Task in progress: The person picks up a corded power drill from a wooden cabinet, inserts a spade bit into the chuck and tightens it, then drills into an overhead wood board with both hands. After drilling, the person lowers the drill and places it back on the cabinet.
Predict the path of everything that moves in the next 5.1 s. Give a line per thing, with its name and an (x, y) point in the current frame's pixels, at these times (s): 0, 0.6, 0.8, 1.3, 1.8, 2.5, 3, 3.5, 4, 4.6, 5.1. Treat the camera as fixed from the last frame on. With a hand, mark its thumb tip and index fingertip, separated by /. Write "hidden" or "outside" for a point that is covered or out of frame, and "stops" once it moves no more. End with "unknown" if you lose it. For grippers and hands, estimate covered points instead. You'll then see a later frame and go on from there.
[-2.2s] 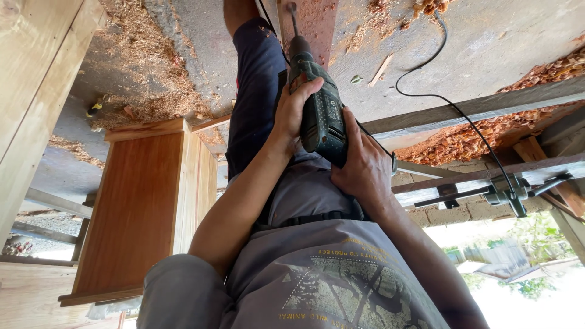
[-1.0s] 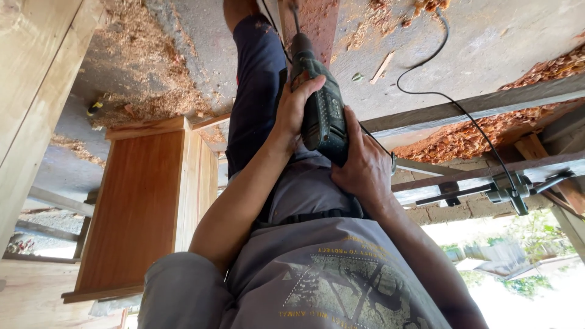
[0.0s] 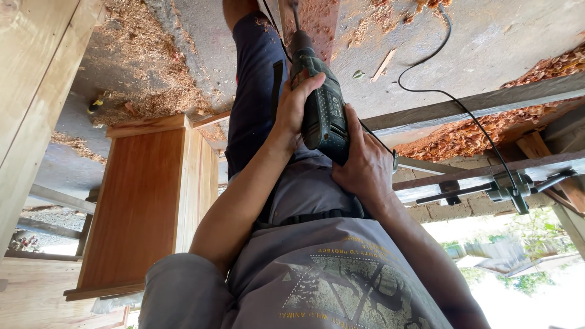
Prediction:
left hand: (321, 76)/(322, 76) (320, 72)/(322, 73) (319, 72)/(320, 71) (318, 71)/(320, 73) (316, 72)/(321, 74) (316, 71)/(315, 68) (316, 71)/(317, 69) (317, 71)/(320, 71) (316, 70)/(321, 69) (314, 68)/(316, 63) (315, 66)/(318, 61)
right hand: (340, 161)/(351, 103) (342, 159)/(351, 100) (341, 158)/(352, 100) (339, 157)/(350, 99) (336, 158)/(349, 99) (340, 157)/(350, 98) (340, 156)/(348, 97) (340, 155)/(349, 96) stops

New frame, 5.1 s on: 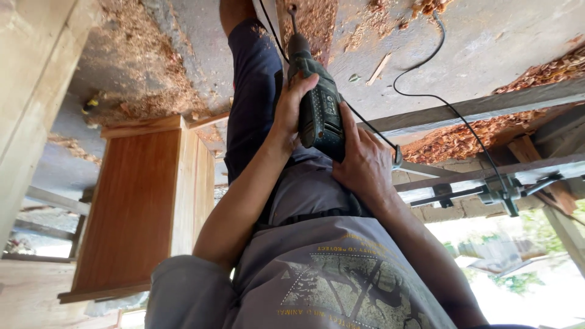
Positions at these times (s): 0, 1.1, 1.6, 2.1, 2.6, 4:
right hand: (338, 159)/(345, 99) (342, 157)/(348, 99) (342, 157)/(348, 98) (341, 157)/(347, 97) (341, 152)/(346, 92) (338, 139)/(341, 85)

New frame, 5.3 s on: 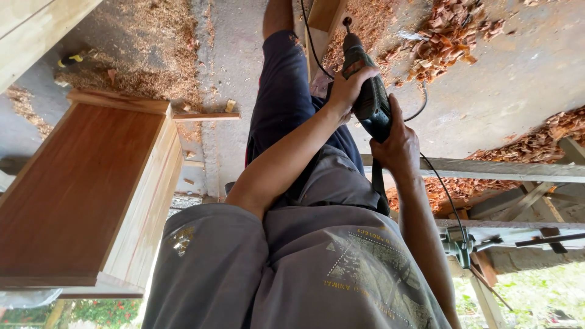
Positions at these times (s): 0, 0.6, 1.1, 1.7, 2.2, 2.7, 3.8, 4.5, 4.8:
dark green corded power drill with spade bit: (367, 90) (369, 91) (377, 98) (397, 172) (387, 190) (350, 181) (337, 197) (340, 235) (343, 239)
left hand: (375, 71)/(373, 72) (378, 66)/(377, 70) (384, 70)/(383, 74) (400, 152)/(388, 147) (326, 32)/(325, 30) outside (307, 46)/(296, 51) (267, 113)/(260, 110) (269, 112)/(260, 110)
right hand: (380, 139)/(395, 94) (380, 139)/(397, 95) (381, 150)/(406, 105) (388, 209)/(412, 185) (371, 218)/(379, 204) (338, 206)/(343, 196) (321, 216)/(325, 205) (319, 246)/(324, 234) (320, 246)/(324, 236)

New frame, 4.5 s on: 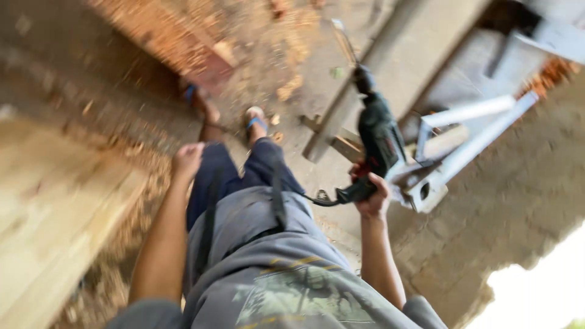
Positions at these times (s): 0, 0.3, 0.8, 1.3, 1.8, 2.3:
dark green corded power drill with spade bit: (379, 139) (382, 137) (212, 155) outside outside outside
left hand: (201, 143)/(200, 148) (205, 141)/(203, 148) (185, 145)/(197, 134) outside outside outside
right hand: (373, 175)/(368, 159) (371, 175)/(365, 161) (253, 186)/(249, 155) outside outside outside

